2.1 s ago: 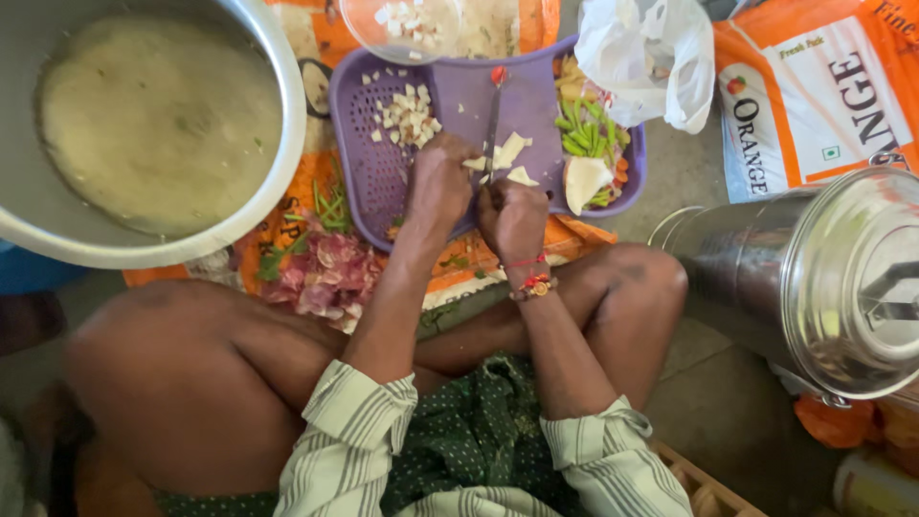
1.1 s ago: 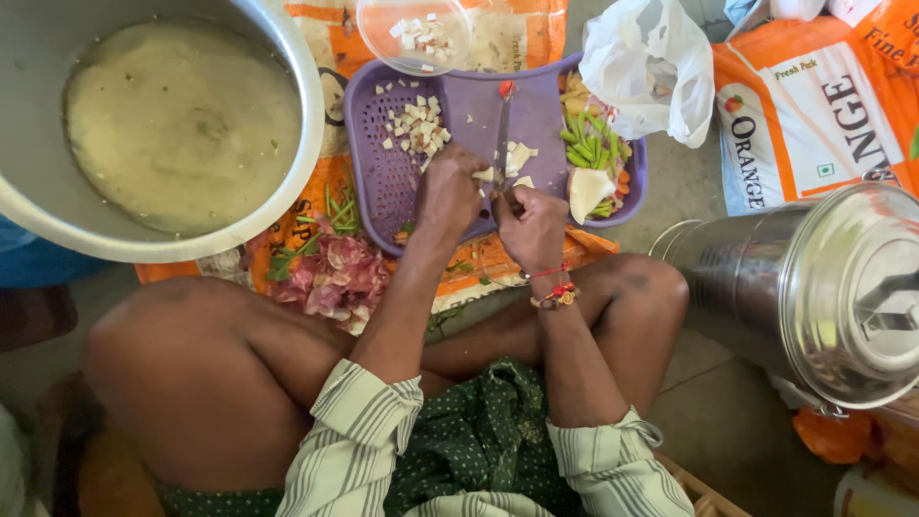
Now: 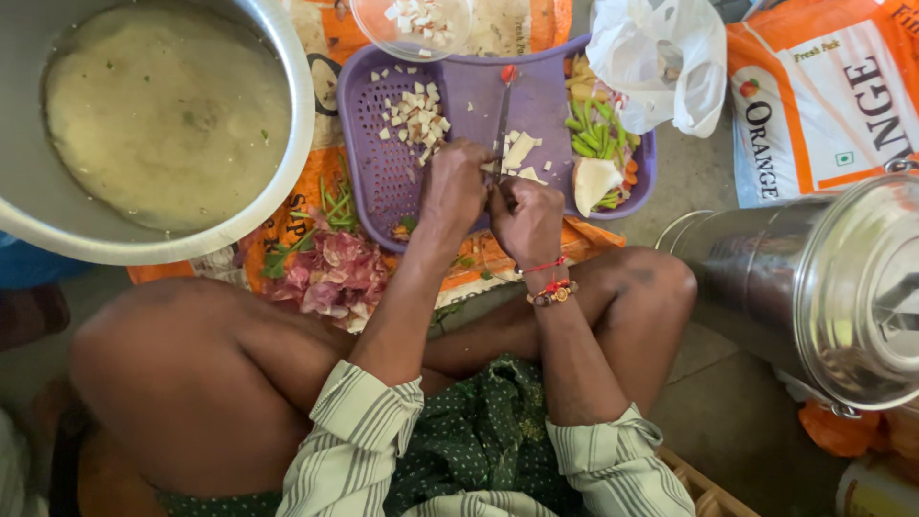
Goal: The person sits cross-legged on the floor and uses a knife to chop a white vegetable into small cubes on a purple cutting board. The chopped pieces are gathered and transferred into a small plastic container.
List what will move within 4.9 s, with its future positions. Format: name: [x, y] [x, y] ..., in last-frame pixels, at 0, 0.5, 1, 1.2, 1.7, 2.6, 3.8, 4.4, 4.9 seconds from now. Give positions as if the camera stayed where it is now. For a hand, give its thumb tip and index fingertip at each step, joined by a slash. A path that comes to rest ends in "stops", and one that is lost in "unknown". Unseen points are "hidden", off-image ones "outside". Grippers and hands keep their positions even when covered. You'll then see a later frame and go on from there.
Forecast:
knife with red tip: [501, 129] [501, 130] [498, 129] [498, 128] [496, 134] [497, 133] [500, 126] [512, 127] [540, 116]
left hand: [475, 170]/[490, 155] [475, 169]/[488, 156] [470, 169]/[488, 157] [468, 168]/[485, 156] [475, 165]/[489, 148] [482, 177]/[485, 137] [472, 163]/[502, 137] [482, 166]/[494, 114] [496, 183]/[508, 147]
right hand: [493, 185]/[498, 191] [490, 179]/[496, 187] [488, 186]/[493, 191] [485, 187]/[490, 194] [489, 188]/[494, 195] [490, 189]/[502, 198] [500, 187]/[502, 181] [504, 188]/[512, 143] [567, 157]/[572, 138]

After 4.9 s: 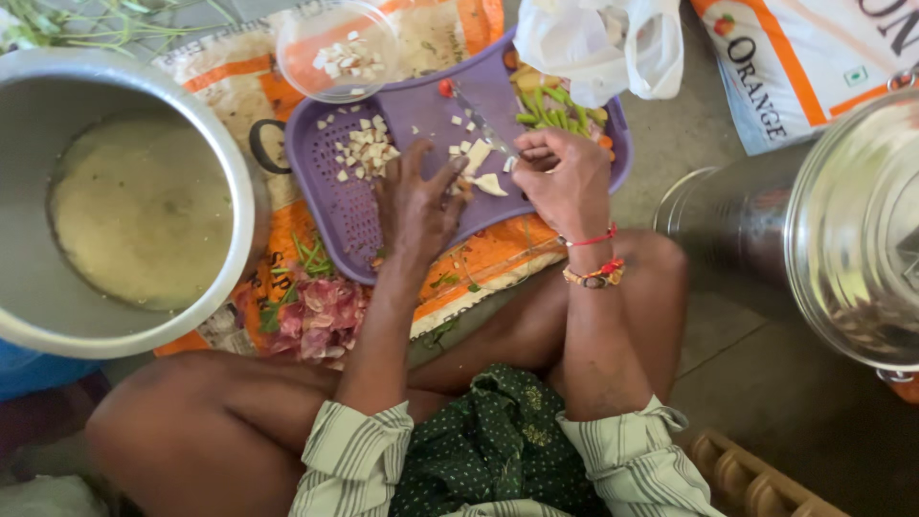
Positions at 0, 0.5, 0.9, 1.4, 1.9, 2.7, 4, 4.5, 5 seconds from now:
knife with red tip: [482, 129] [487, 128] [491, 126] [490, 126] [492, 127] [490, 128] [468, 135] [464, 140] [463, 141]
left hand: [464, 201]/[463, 165] [464, 181]/[457, 157] [448, 174]/[442, 157] [484, 180]/[485, 152] [482, 191]/[470, 135] [473, 173]/[467, 152] [481, 189]/[457, 149] [472, 190]/[459, 158] [454, 181]/[461, 158]
right hand: [519, 161]/[521, 142] [520, 158]/[523, 140] [525, 156]/[525, 138] [524, 158]/[523, 141] [526, 159]/[526, 144] [525, 162]/[525, 145] [494, 184]/[494, 174] [489, 192]/[489, 183] [483, 194]/[486, 190]

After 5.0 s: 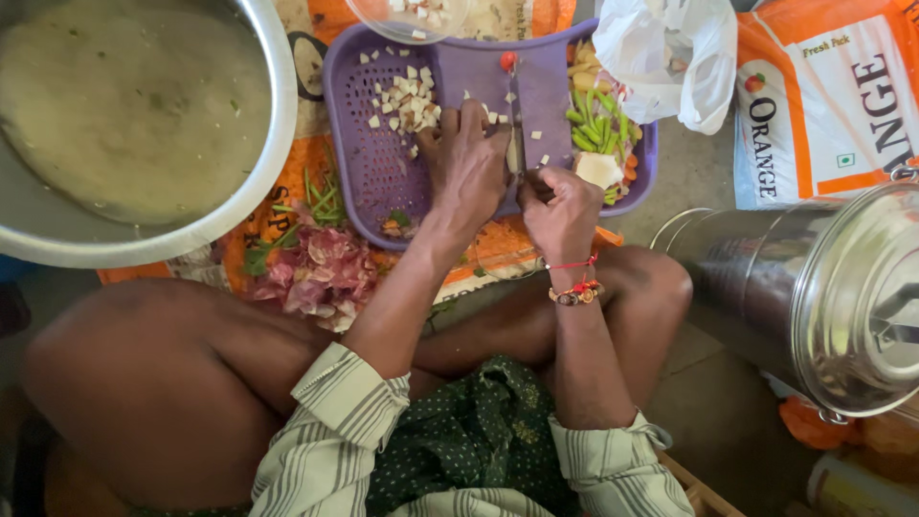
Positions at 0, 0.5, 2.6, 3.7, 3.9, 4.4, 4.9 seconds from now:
knife with red tip: [517, 121] [518, 126] [530, 184] [526, 123] [527, 126] [545, 114] [550, 112]
left hand: [494, 159]/[508, 138] [494, 159]/[509, 135] [517, 124]/[512, 128] [517, 171]/[512, 120] [513, 176]/[514, 125] [521, 176]/[499, 124] [529, 153]/[509, 131]
right hand: [523, 179]/[526, 177] [522, 185]/[529, 184] [519, 180]/[527, 172] [529, 176]/[536, 172] [532, 175]/[537, 169] [557, 165]/[559, 160] [557, 164]/[560, 155]

